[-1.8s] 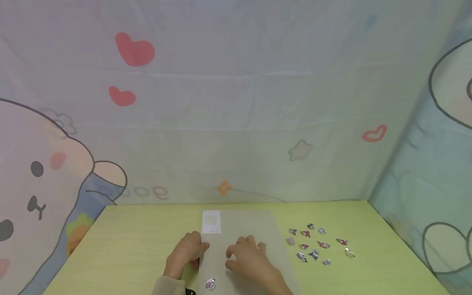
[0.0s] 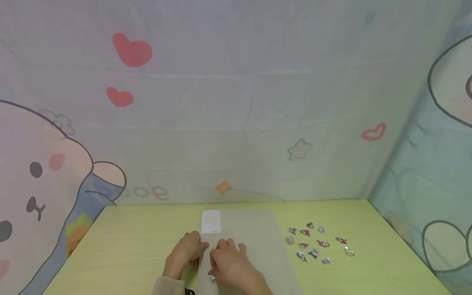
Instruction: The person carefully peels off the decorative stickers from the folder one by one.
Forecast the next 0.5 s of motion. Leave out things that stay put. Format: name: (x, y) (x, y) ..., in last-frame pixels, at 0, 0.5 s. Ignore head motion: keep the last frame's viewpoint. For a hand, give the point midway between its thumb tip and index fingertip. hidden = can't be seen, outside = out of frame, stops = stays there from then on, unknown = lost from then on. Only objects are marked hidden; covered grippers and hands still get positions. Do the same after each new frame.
round pink character sticker: (212, 275) (239, 256)
right hand: (223, 264) (244, 247)

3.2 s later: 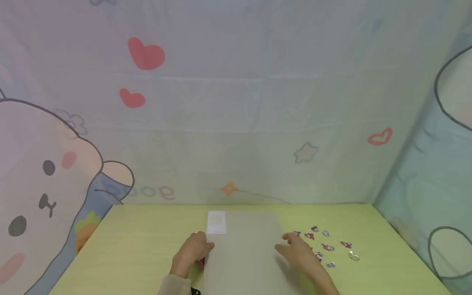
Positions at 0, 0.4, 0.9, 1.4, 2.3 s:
translucent white folder: (249, 255) (249, 255) (251, 253) (252, 249) (250, 236)
left hand: (219, 239) (219, 238) (219, 238) (220, 239) (259, 196)
right hand: (283, 232) (289, 228) (289, 232) (288, 226) (272, 202)

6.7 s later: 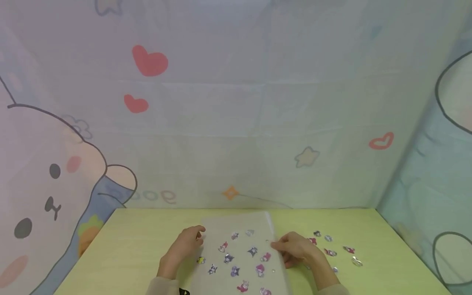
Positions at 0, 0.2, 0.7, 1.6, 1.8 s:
left hand: (214, 229) (223, 229) (233, 232) (234, 236) (233, 236)

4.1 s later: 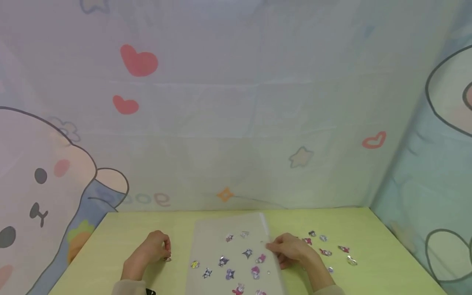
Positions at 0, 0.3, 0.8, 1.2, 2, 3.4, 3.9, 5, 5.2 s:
dark purple character sticker: (223, 261) (223, 261) (223, 261) (223, 261) (223, 261) (223, 261) (221, 258) (171, 261) (161, 269)
left hand: (180, 244) (181, 244) (186, 241) (204, 241) (231, 247) (229, 245) (227, 242) (179, 247) (169, 253)

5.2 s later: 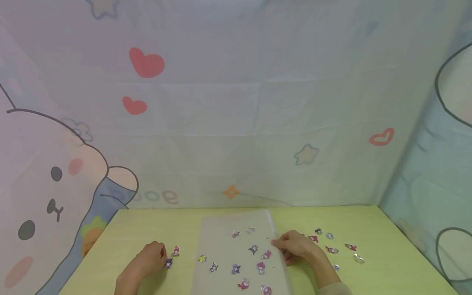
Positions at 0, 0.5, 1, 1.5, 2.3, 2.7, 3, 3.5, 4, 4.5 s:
left hand: (177, 249) (177, 252) (179, 248) (206, 247) (222, 255) (222, 257) (223, 257) (223, 257) (223, 257) (221, 253)

